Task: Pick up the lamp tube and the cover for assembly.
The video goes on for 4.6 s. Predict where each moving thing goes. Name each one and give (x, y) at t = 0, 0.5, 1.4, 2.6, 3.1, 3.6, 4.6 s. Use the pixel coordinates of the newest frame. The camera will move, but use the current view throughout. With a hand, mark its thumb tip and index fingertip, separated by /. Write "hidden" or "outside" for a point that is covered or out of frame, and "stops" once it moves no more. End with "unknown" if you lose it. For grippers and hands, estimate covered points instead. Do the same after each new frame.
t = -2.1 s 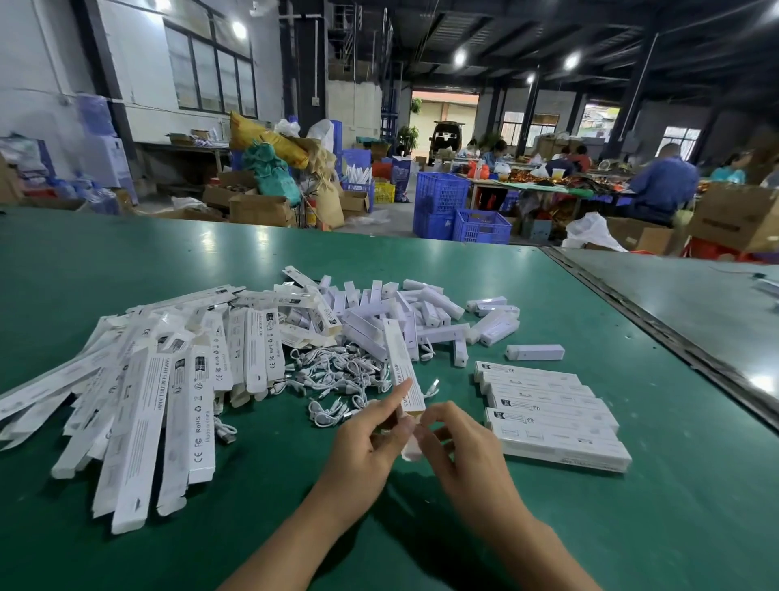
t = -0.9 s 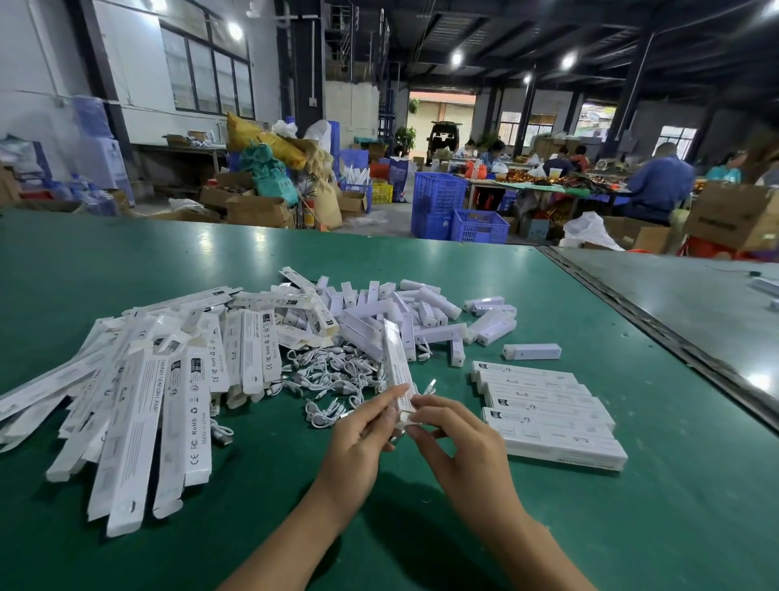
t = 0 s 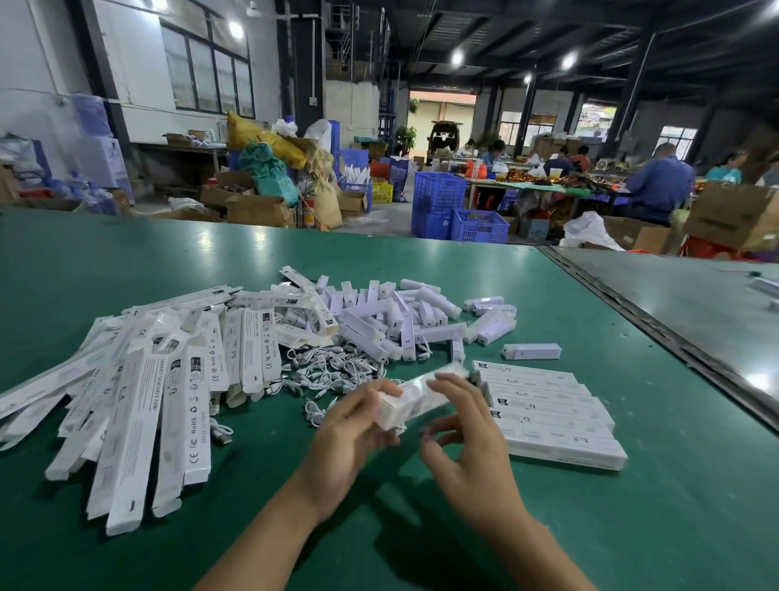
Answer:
long white printed carton: (421, 394) (383, 392) (281, 397) (281, 390) (287, 388) (298, 387) (345, 393)
short white lamp tube: (363, 342) (363, 342) (363, 342) (408, 386) (419, 391) (414, 401) hidden
left hand: (381, 389)/(403, 397) (297, 355)/(356, 371) (317, 377)/(336, 409) (311, 374)/(332, 401) (319, 373)/(339, 400) (335, 376)/(351, 407) (386, 398)/(386, 426)
right hand: (421, 438)/(421, 389) (420, 428)/(425, 403) (385, 381)/(389, 364) (419, 417)/(416, 391) (454, 400)/(451, 397) (445, 403)/(441, 403) (426, 394)/(407, 382)

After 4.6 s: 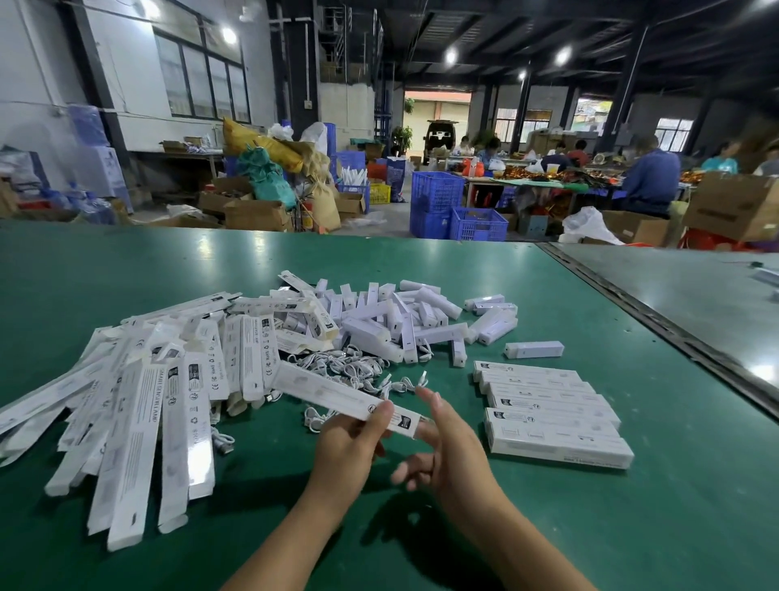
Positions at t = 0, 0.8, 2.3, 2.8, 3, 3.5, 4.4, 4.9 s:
long white printed carton: (346, 398) (295, 397) (341, 398) (349, 396) (351, 396) (369, 392) (390, 390) (388, 388)
coiled white USB cable: (411, 384) (397, 387) (428, 423) (423, 422) hidden hidden hidden hidden
left hand: (387, 402)/(388, 430) (328, 382)/(345, 413) (374, 395)/(381, 421) (382, 395)/(398, 414) (381, 394)/(393, 416) (395, 407)/(393, 412) (409, 422)/(401, 391) (409, 421)/(402, 397)
right hand: (427, 397)/(408, 385) (418, 397)/(406, 375) (424, 432)/(439, 407) (419, 437)/(422, 424) (416, 443)/(424, 422) (420, 443)/(428, 453) (422, 437)/(423, 432) (416, 441)/(412, 420)

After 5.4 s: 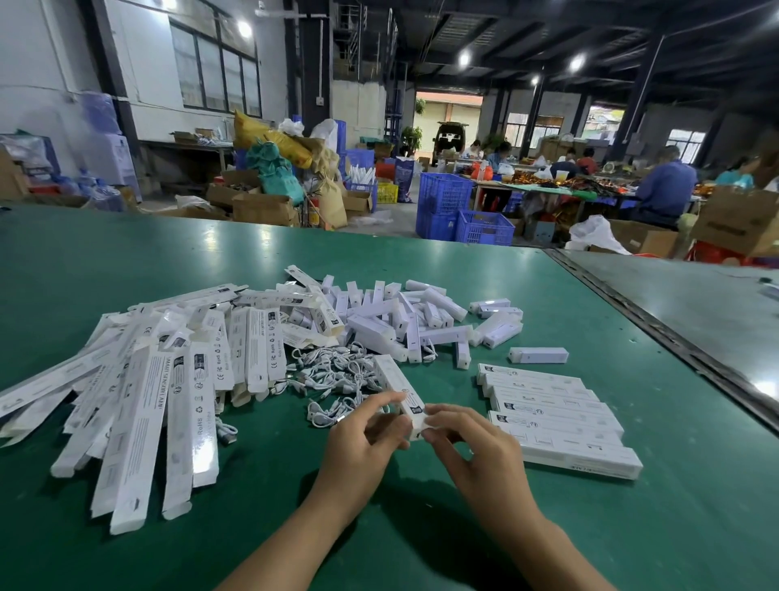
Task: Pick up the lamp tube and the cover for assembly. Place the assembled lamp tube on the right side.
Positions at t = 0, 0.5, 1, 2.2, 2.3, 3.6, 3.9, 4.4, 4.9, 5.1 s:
long white printed carton: (399, 390) (402, 393) (406, 391) (566, 454) (574, 465) (585, 473) stops
long white printed carton: (204, 411) (204, 411) (204, 411) (204, 411) (204, 411) (203, 392) (212, 387) (294, 360) (375, 385) (373, 379)
left hand: (413, 415)/(407, 396) (419, 423)/(412, 394) (427, 436)/(417, 402) (380, 396)/(372, 373) (377, 395)/(367, 370) (270, 421)/(249, 373) (259, 433)/(249, 374) (322, 398)/(277, 357) (406, 431)/(405, 394) (410, 434)/(409, 391)
right hand: (430, 433)/(430, 426) (430, 434)/(429, 435) (425, 438)/(427, 430) (488, 420)/(472, 425) (495, 424)/(480, 430) (506, 400)/(518, 450) (499, 402)/(514, 450) (481, 408)/(498, 453) (413, 443)/(414, 433) (411, 439)/(407, 434)

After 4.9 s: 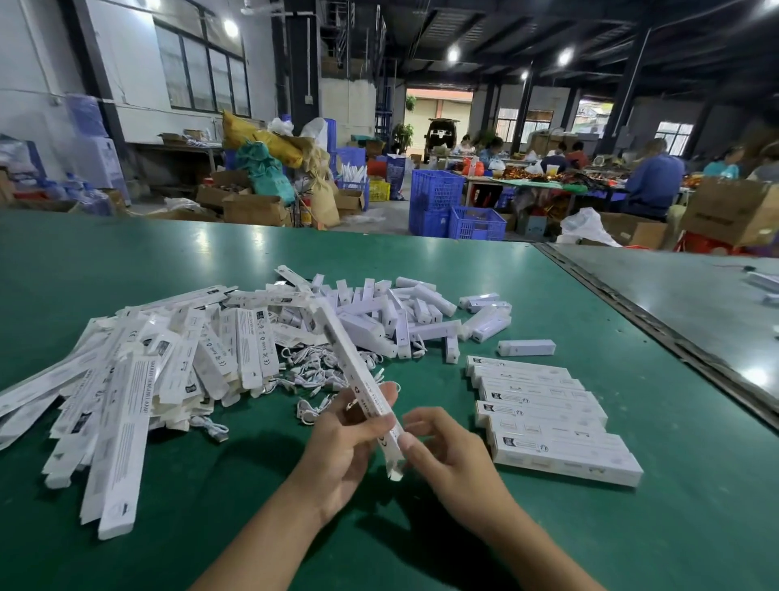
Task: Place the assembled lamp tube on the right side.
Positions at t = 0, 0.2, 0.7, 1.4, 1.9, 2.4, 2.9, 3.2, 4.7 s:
long white printed carton: (358, 380) (356, 375) (366, 418) (360, 430) (390, 394) (404, 380) (392, 383) (395, 384) (387, 385)
left hand: (391, 425)/(391, 389) (396, 428)/(396, 386) (390, 402)/(386, 385) (354, 392)/(362, 376) (387, 396)/(358, 359) (429, 457)/(411, 383) (403, 430)/(399, 393) (412, 431)/(403, 393) (400, 416)/(401, 393)
right hand: (399, 437)/(400, 427) (397, 432)/(393, 428) (396, 453)/(390, 432) (391, 465)/(384, 461) (425, 416)/(421, 402) (413, 427)/(432, 426) (421, 436)/(412, 422) (415, 432)/(417, 420) (416, 431)/(414, 430)

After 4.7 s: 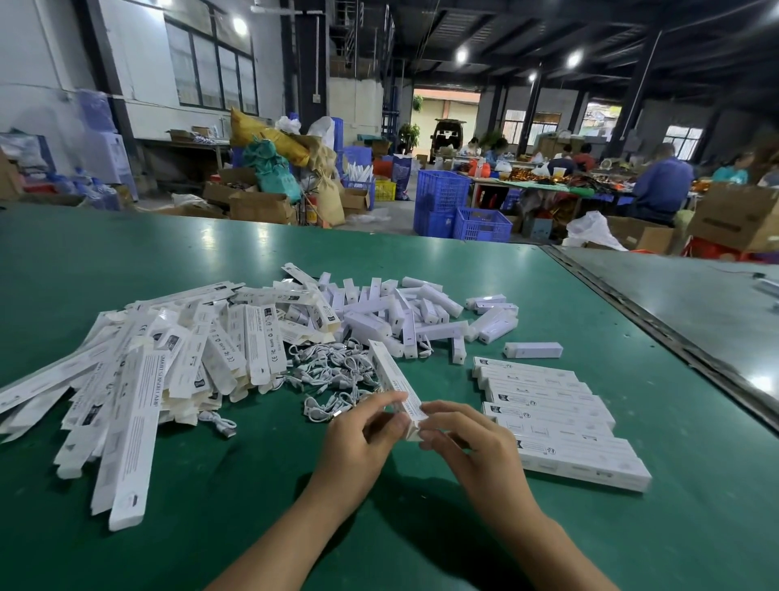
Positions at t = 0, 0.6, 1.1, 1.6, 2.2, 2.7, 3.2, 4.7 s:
long white printed carton: (397, 384) (409, 387) (391, 368) (367, 379) (361, 379) (308, 374) (309, 371) (285, 368)
short white lamp tube: (376, 339) (376, 339) (376, 339) (376, 339) (376, 339) (376, 339) (370, 336) (395, 376)
left hand: (408, 415)/(409, 393) (416, 426)/(422, 401) (401, 403)/(382, 368) (301, 362)/(327, 359) (389, 396)/(393, 420) (333, 371)/(343, 397) (330, 366)/(339, 395) (300, 364)/(317, 387)
right hand: (424, 431)/(422, 430) (420, 441)/(434, 415) (430, 434)/(428, 392) (426, 418)/(438, 384) (423, 401)/(406, 416) (397, 356)/(403, 345) (394, 353)/(403, 353) (424, 403)/(427, 398)

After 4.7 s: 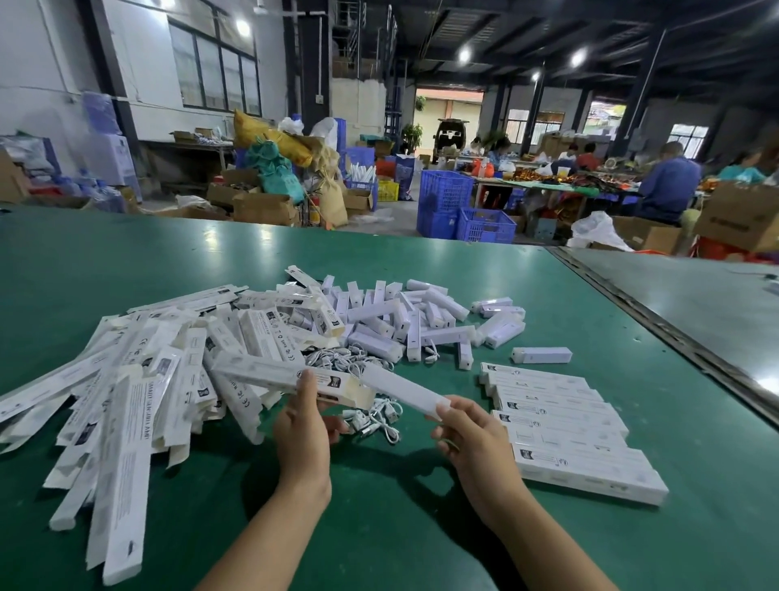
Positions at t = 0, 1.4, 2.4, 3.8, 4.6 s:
long white printed carton: (290, 377) (288, 368) (310, 369) (347, 383) (346, 386)
short white lamp tube: (407, 391) (417, 399) (408, 398) (425, 410) hidden
left hand: (306, 372)/(323, 396) (320, 371)/(337, 386) (345, 377)/(361, 381) (387, 400)/(388, 395) (390, 395)/(396, 399)
right hand: (433, 412)/(435, 407) (450, 404)/(453, 388) (442, 410)/(451, 399) (416, 422)/(415, 409) (451, 399)/(432, 376)

